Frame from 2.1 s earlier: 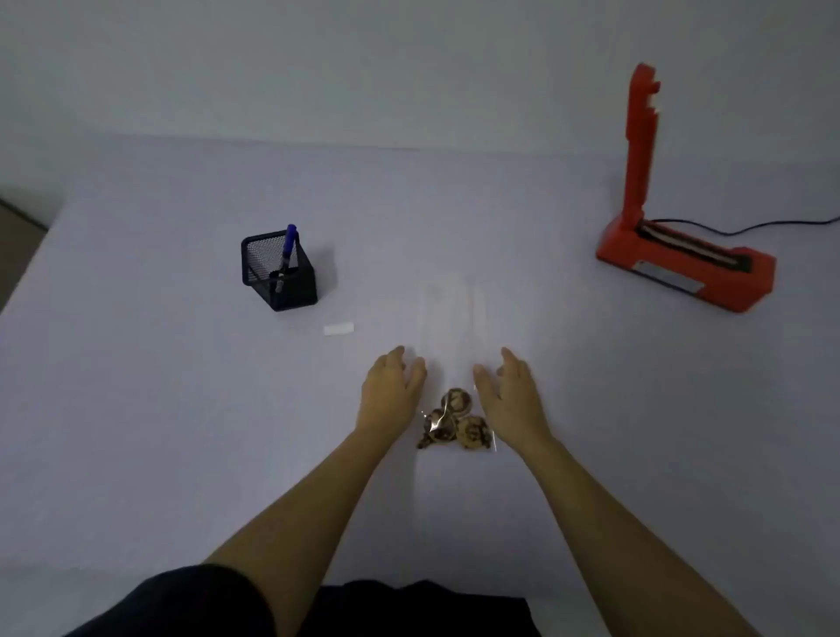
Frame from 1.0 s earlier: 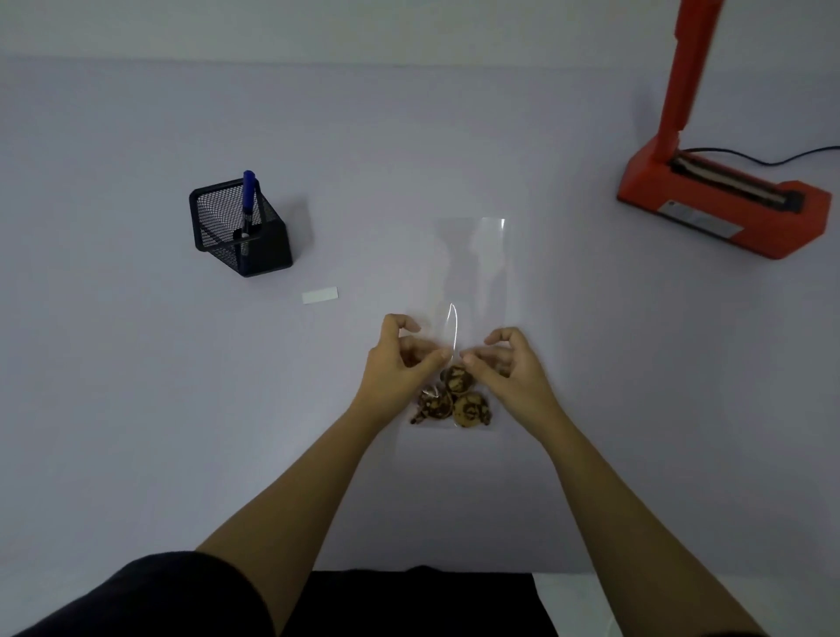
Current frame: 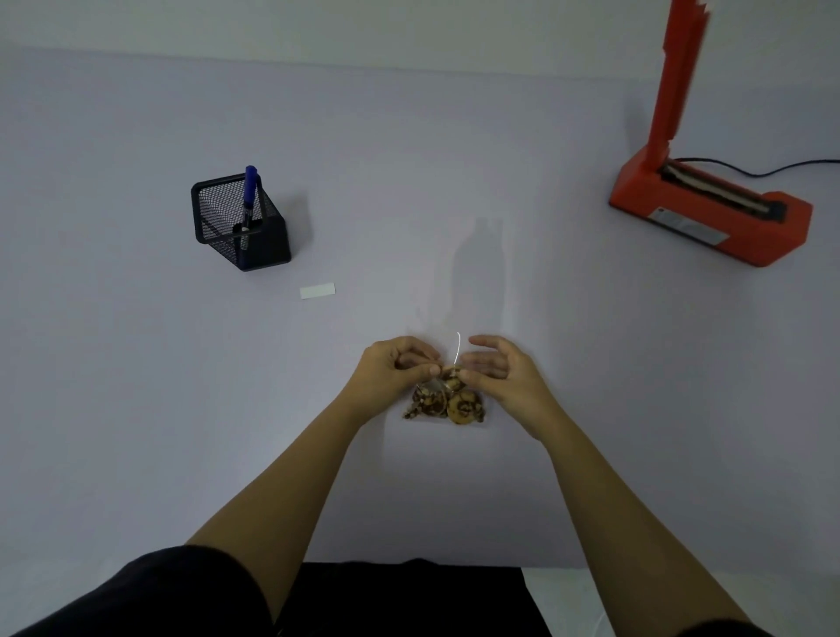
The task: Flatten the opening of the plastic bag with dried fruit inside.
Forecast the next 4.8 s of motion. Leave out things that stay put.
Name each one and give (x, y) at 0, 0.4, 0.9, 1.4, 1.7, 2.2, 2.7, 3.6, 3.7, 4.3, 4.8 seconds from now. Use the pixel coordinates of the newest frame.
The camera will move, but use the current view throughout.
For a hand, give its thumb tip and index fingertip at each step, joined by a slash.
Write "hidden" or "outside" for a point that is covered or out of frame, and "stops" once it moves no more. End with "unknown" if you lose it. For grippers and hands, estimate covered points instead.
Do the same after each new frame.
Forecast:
left hand: (437, 371)/(437, 360) (434, 372)/(433, 358) (429, 370)/(429, 361) (429, 367)/(431, 358) (429, 369)/(429, 358) (437, 368)/(438, 361) (425, 353)/(434, 353) (424, 353)/(402, 316) (424, 352)/(408, 326) (421, 352)/(413, 349) (427, 350)/(420, 358)
right hand: (459, 374)/(468, 343) (465, 378)/(471, 354) (465, 384)/(471, 354) (449, 382)/(466, 348) (450, 380)/(464, 342) (449, 377)/(456, 348) (466, 367)/(461, 358) (467, 366)/(471, 357) (467, 364)/(468, 354) (463, 364)/(468, 354) (455, 352)/(467, 354)

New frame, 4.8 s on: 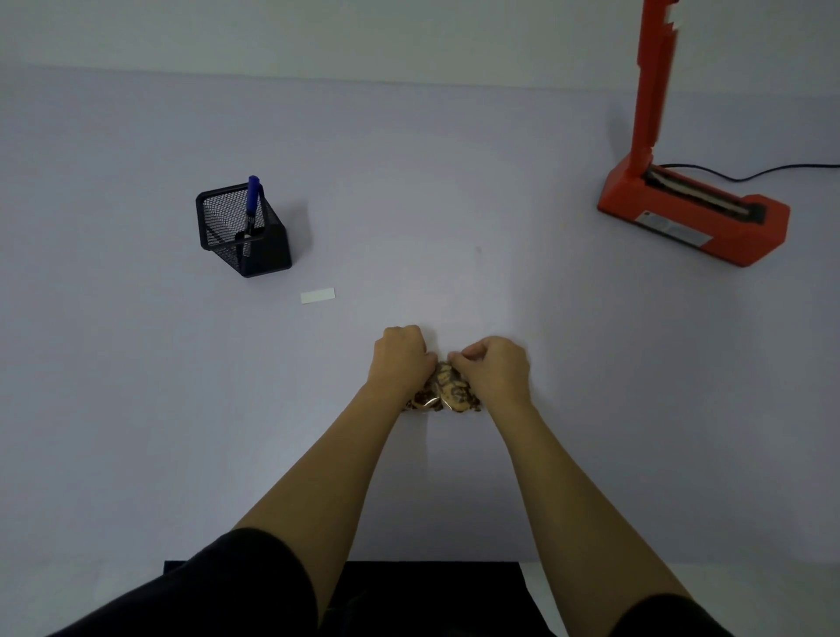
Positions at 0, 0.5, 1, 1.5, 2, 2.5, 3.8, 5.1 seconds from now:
left hand: (425, 351)/(418, 358) (412, 347)/(414, 351) (409, 357)/(419, 350) (415, 345)/(426, 332) (418, 349)/(421, 331) (418, 349)/(419, 331) (416, 343)/(426, 329) (432, 345)/(426, 253)
right hand: (452, 352)/(463, 354) (462, 356)/(466, 369) (458, 353)/(453, 349) (464, 349)/(465, 327) (461, 356)/(443, 350) (450, 342)/(446, 339) (464, 346)/(458, 327) (458, 347)/(472, 268)

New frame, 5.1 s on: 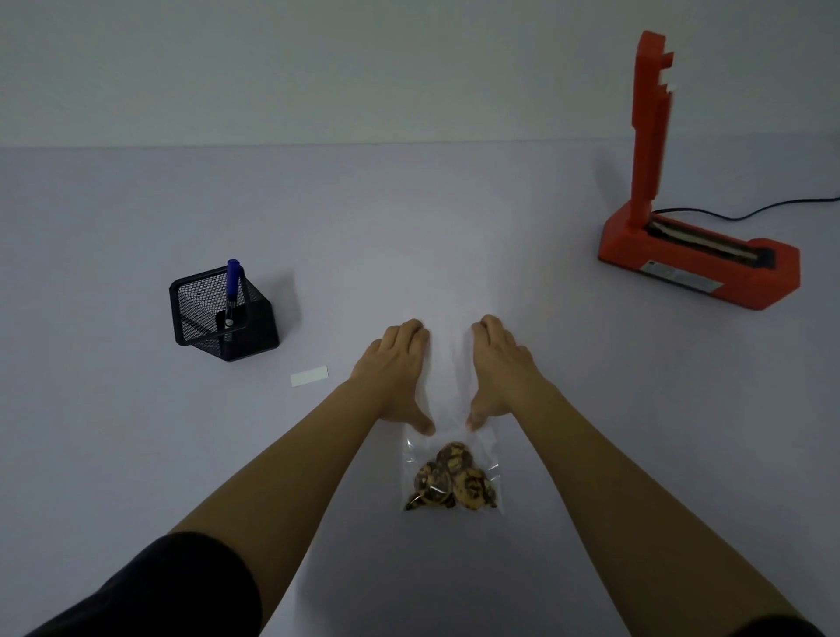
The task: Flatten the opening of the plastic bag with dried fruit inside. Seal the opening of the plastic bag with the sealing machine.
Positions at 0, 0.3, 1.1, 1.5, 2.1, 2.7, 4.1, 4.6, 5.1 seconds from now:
clear plastic bag of dried fruit: (449, 418) (448, 419) (450, 416) (450, 417) (450, 417) (449, 416) (449, 411) (465, 388) (465, 388)
left hand: (440, 425)/(424, 321) (438, 426)/(423, 321) (435, 424)/(437, 374) (438, 428)/(427, 339) (438, 424)/(428, 342) (433, 425)/(439, 380) (435, 422)/(416, 316) (476, 337)/(439, 284) (626, 274)/(602, 226)
right hand: (468, 424)/(476, 333) (467, 426)/(483, 313) (470, 417)/(452, 373) (469, 427)/(470, 342) (468, 422)/(469, 331) (471, 417)/(452, 382) (470, 430)/(485, 318) (507, 340)/(522, 285) (721, 296)/(800, 238)

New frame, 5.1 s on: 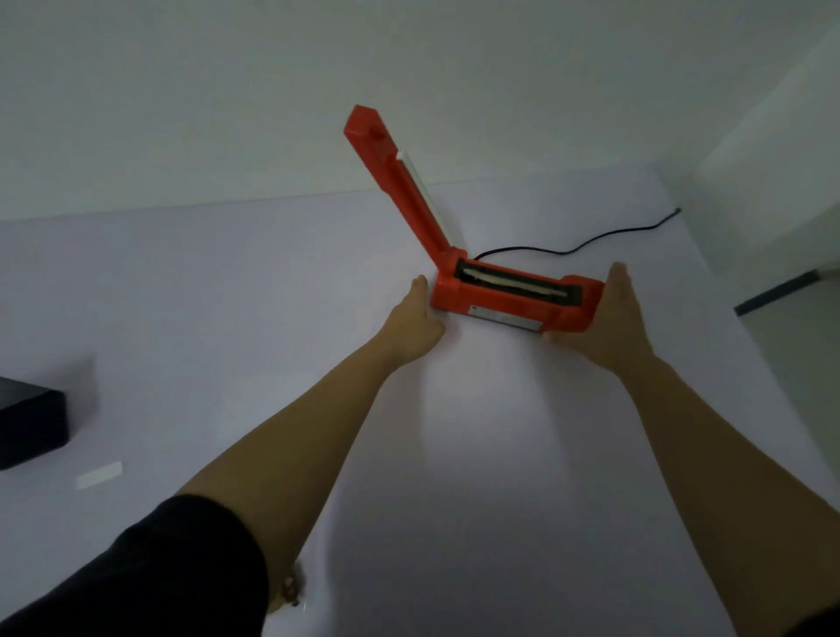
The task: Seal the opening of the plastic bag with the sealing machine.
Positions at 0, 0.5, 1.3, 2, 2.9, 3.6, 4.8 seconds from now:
clear plastic bag of dried fruit: (289, 578) (289, 578) (289, 578) (284, 489) (465, 482) (476, 472) (473, 478)
red heat sealing machine: (514, 294) (518, 354) (512, 383) stops
left hand: (439, 324)/(420, 276) (433, 369)/(440, 309) (214, 465)/(182, 460) (260, 481)/(267, 474) (446, 426)/(454, 453) (457, 419)/(465, 437) (455, 419)/(461, 438)
right hand: (538, 335)/(606, 271) (548, 402)/(602, 361) (316, 465)/(336, 457) (323, 473)/(314, 475) (515, 477)/(500, 475) (529, 465)/(517, 461) unknown

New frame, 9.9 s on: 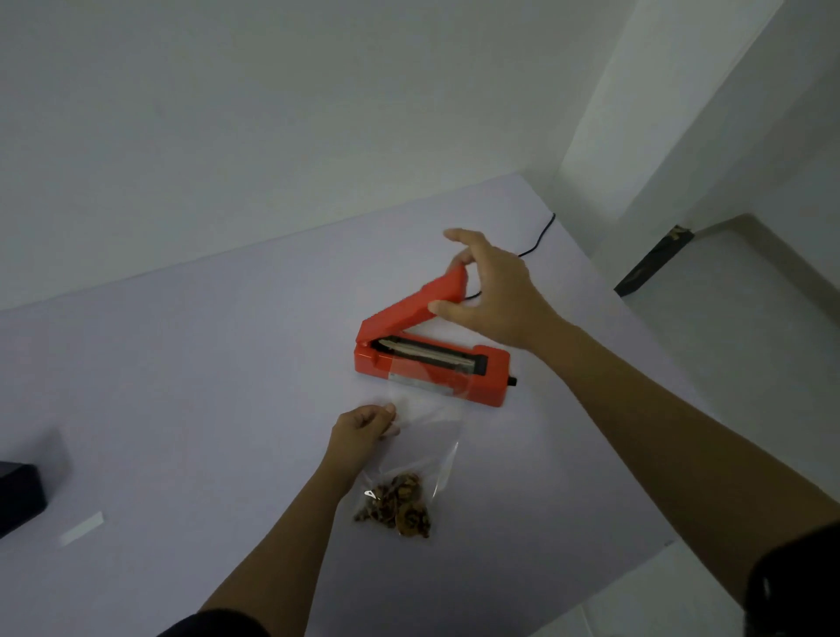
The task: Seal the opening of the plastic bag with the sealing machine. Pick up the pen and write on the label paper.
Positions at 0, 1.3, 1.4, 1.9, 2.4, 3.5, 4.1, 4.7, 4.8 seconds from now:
clear plastic bag of dried fruit: (413, 453) (429, 425) (431, 426) (440, 425) (369, 456) (204, 631) stops
left hand: (392, 407)/(395, 430) (406, 361)/(408, 372) (412, 361)/(413, 370) (410, 363)/(413, 368) (318, 398)/(325, 403) outside outside outside outside
right hand: (430, 306)/(442, 237) (480, 402)/(485, 346) (480, 402)/(485, 346) (480, 403)/(487, 346) (404, 477)/(412, 449) outside outside outside outside

